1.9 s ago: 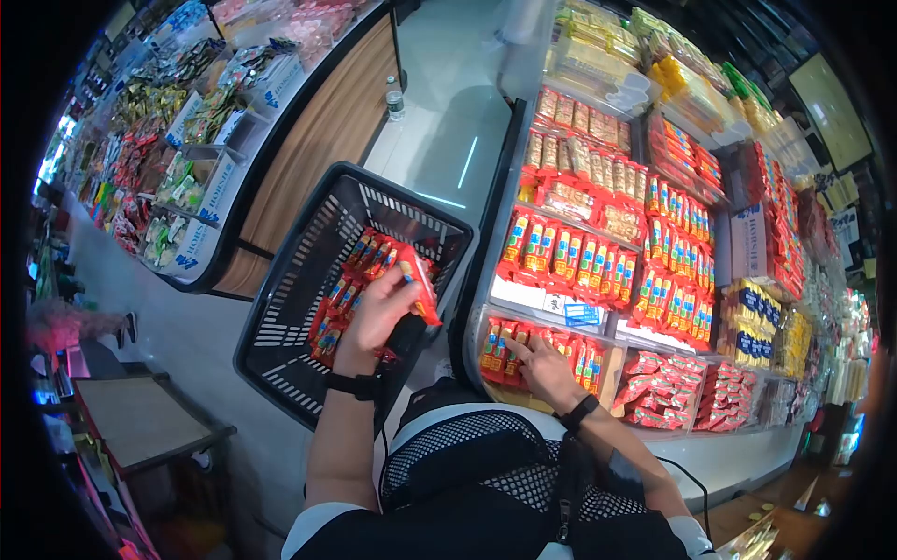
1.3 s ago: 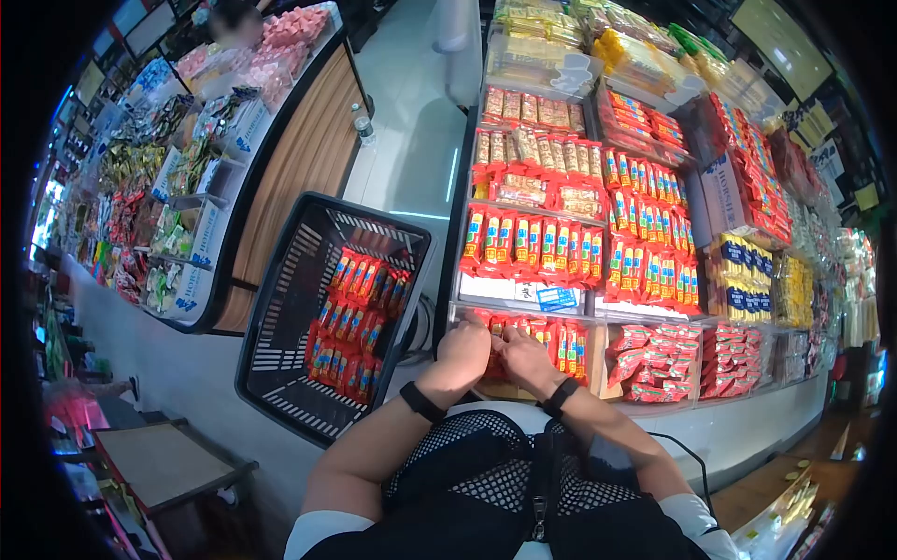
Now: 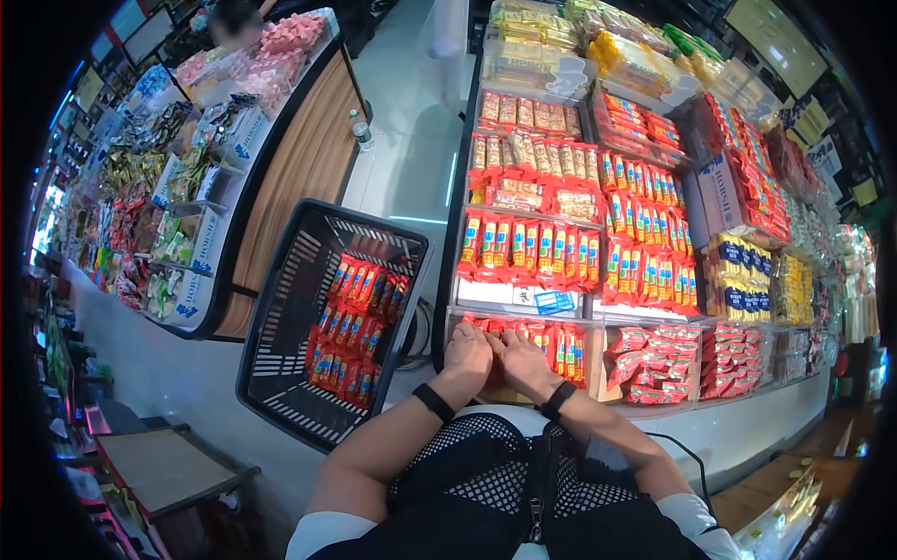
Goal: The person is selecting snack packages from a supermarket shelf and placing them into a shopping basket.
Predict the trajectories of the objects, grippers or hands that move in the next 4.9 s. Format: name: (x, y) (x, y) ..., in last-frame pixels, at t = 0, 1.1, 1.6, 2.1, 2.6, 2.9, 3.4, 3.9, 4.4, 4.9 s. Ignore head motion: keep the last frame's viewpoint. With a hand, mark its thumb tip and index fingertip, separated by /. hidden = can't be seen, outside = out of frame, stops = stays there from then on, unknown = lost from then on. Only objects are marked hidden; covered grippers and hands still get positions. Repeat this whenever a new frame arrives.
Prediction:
red snack packet: (468, 325) (466, 345) hidden hidden hidden hidden hidden hidden hidden hidden
left hand: (479, 344)/(470, 323) (424, 331)/(421, 320) (377, 342)/(374, 333) (355, 333)/(353, 327) (351, 328)/(348, 320) (365, 343)/(359, 332) (385, 343)/(378, 338) (386, 350)/(382, 339) stops
right hand: (500, 355)/(488, 332) (498, 349)/(488, 334) (471, 355)/(458, 348) (468, 349)/(456, 348) (468, 354)/(462, 351) (467, 343)/(454, 332) (472, 354)/(460, 340) (467, 344)/(461, 334) stops

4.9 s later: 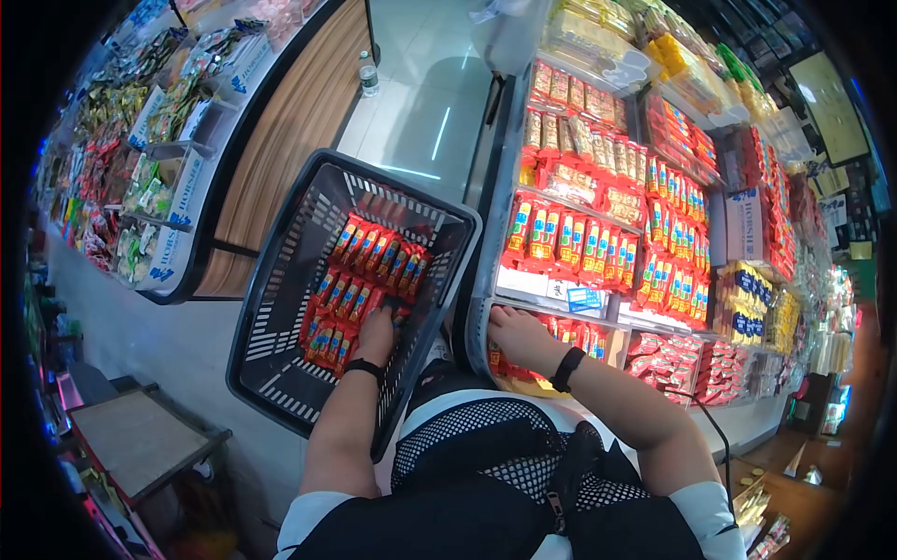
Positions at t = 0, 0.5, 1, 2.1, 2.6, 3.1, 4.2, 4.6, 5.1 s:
red snack packet: (397, 314) (388, 282) (527, 331) (597, 348) hidden hidden hidden hidden hidden
bunch of red snack packets: hidden hidden hidden hidden hidden hidden (537, 344) (611, 362) (621, 378)
left hand: (396, 331)/(390, 316) (392, 297)/(386, 288) (543, 344)/(537, 316) (603, 355)/(592, 338) (618, 362)/(611, 346) (352, 332)/(337, 322) (528, 320)/(527, 289) (598, 350)/(604, 328) (585, 358)/(600, 342)
right hand: (500, 340)/(491, 328) (495, 347)/(495, 334) (535, 366)/(546, 338) (609, 406)/(623, 394) (606, 403)/(620, 391) (611, 402)/(622, 390) (574, 378)/(582, 348) (598, 378)/(605, 352) (617, 385)/(636, 370)

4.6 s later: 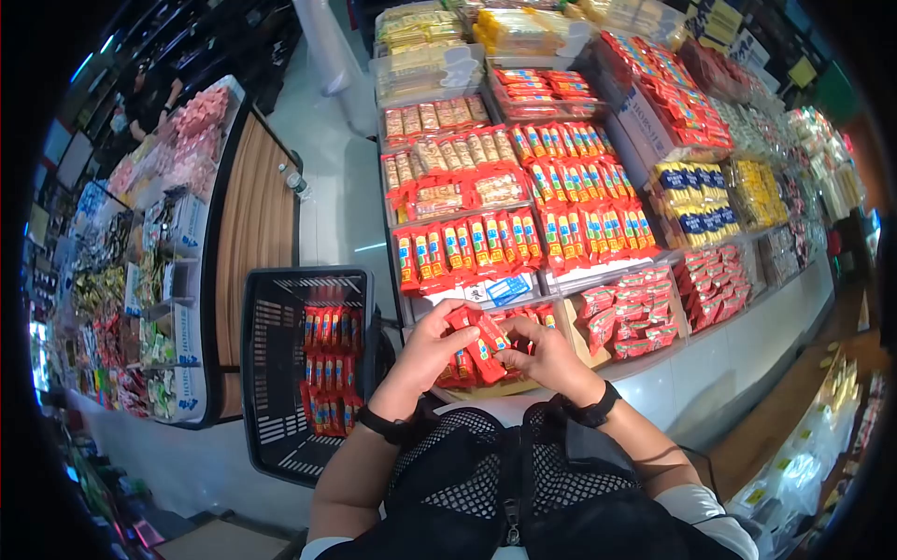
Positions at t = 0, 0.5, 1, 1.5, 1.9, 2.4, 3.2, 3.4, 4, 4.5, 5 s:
bunch of red snack packets: (484, 340) (507, 351) (496, 356) (506, 346) (497, 360) (514, 353) (518, 347) (506, 349) hidden hidden hidden
bunch of red snack packets: hidden hidden hidden hidden hidden hidden hidden hidden (338, 376) (343, 362) (318, 364)
left hand: (478, 333)/(480, 311) (474, 345)/(479, 325) (482, 342)/(488, 320) (492, 351)/(490, 335) (494, 361)/(493, 352) (503, 352)/(505, 326) (516, 355)/(523, 332) (507, 355)/(511, 335) (325, 373)/(318, 369) (354, 373)/(333, 366) (333, 364)/(328, 361)
right hand: (500, 358)/(499, 332) (536, 357)/(540, 335) (544, 378)/(559, 355) (541, 345)/(539, 335) (546, 350)/(546, 340) (531, 376)/(533, 358) (523, 361)/(526, 349) (527, 356)/(529, 346) (549, 357)/(556, 355) (540, 360)/(551, 357) (498, 352)/(505, 347)

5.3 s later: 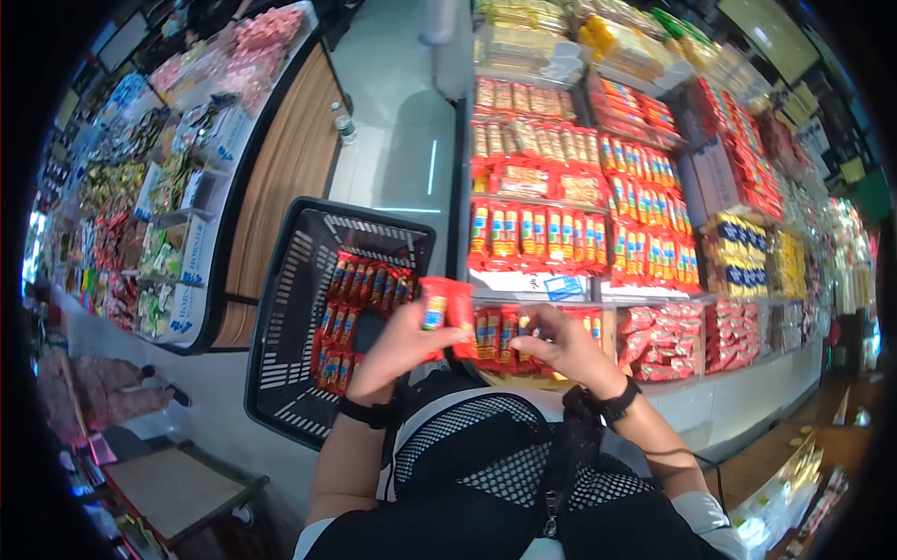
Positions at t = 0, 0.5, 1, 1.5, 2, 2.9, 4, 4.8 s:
bunch of red snack packets: (446, 314) (515, 346) (533, 355) (540, 336) (552, 336) (546, 329) (523, 347) hidden
left hand: (470, 334)/(467, 318) (528, 346)/(528, 336) (544, 355)/(536, 352) (550, 341)/(531, 324) (552, 342)/(537, 319) (548, 334)/(537, 311) (501, 338)/(503, 319) (353, 328)/(334, 315)
right hand: (514, 343)/(519, 318) (578, 357)/(581, 338) (564, 363)/(567, 351) (594, 355)/(605, 350) (558, 334)/(578, 318) (568, 362)/(568, 354) (580, 365)/(583, 346) (533, 341)/(530, 330)

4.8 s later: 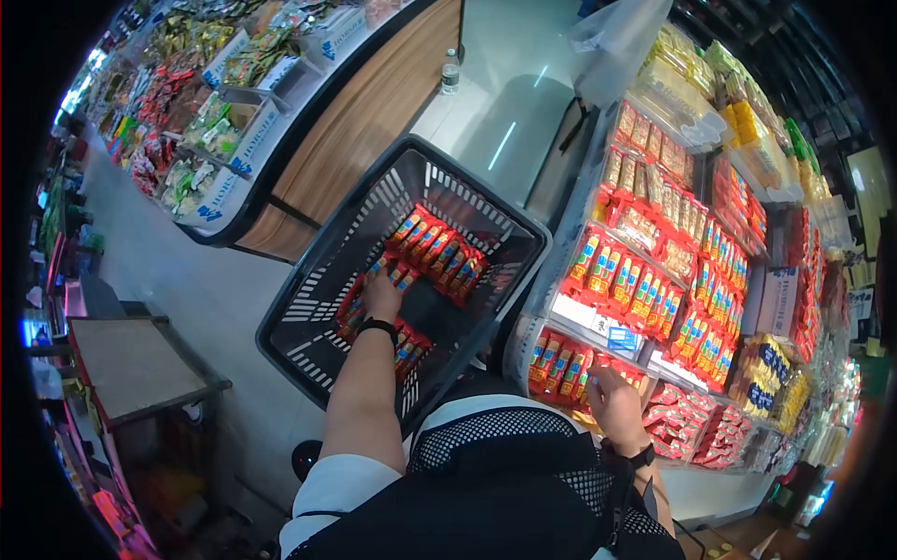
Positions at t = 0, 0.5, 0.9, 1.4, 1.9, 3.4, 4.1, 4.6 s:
pair of red snack packets: (397, 274) (406, 282) (411, 264) (584, 386) (559, 361) (551, 366) stops
left hand: (400, 290)/(383, 269) (409, 304)/(400, 284) (420, 280)/(419, 269) (589, 396)/(584, 385) (576, 377)/(564, 361) (495, 422)/(499, 404) (476, 402)/(478, 392) (419, 364)/(412, 354)
right hand: (592, 386)/(593, 376) (594, 392)/(596, 381) (608, 386)/(610, 376) (632, 418)/(634, 411) (632, 442)/(634, 439) (581, 403)/(604, 380) (589, 414)/(608, 393) (620, 424)/(625, 418)

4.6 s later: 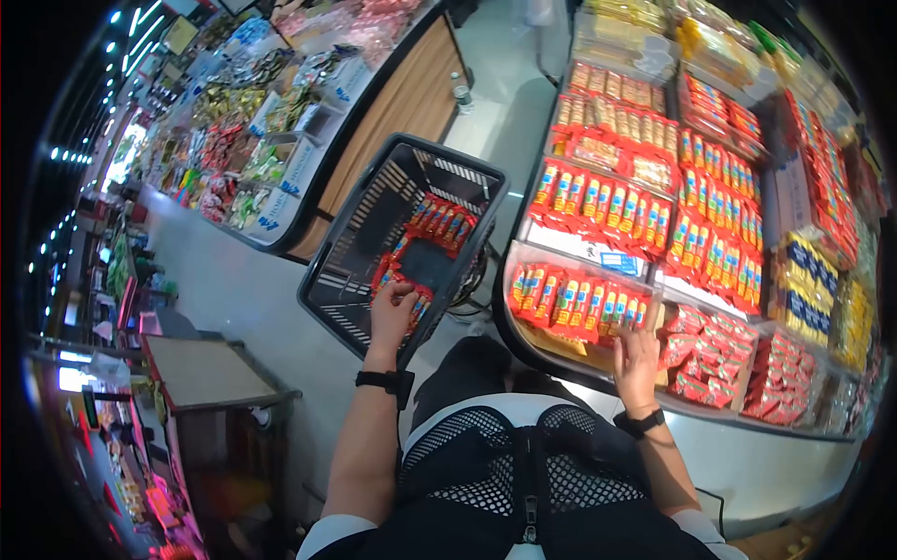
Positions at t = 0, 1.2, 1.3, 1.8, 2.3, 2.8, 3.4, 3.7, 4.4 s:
bunch of red snack packets: (392, 283) (392, 283) (392, 283) (392, 285) (515, 273) (534, 289) (544, 286) (546, 287) (532, 287)
left hand: (414, 292)/(410, 287) (400, 295)/(385, 277) (403, 294)/(385, 278) (398, 297)/(387, 285) (531, 286)/(532, 278) (547, 296)/(536, 277) (545, 281)/(541, 267) (546, 278)/(546, 262) (531, 315)/(552, 273)
right hand: (618, 343)/(621, 335) (581, 291)/(580, 285) (584, 293)/(582, 287) (574, 299)/(574, 294) (541, 322)/(540, 315) (557, 314)/(560, 332) (550, 304)/(556, 329) (547, 308)/(555, 320) (561, 330)/(575, 332)

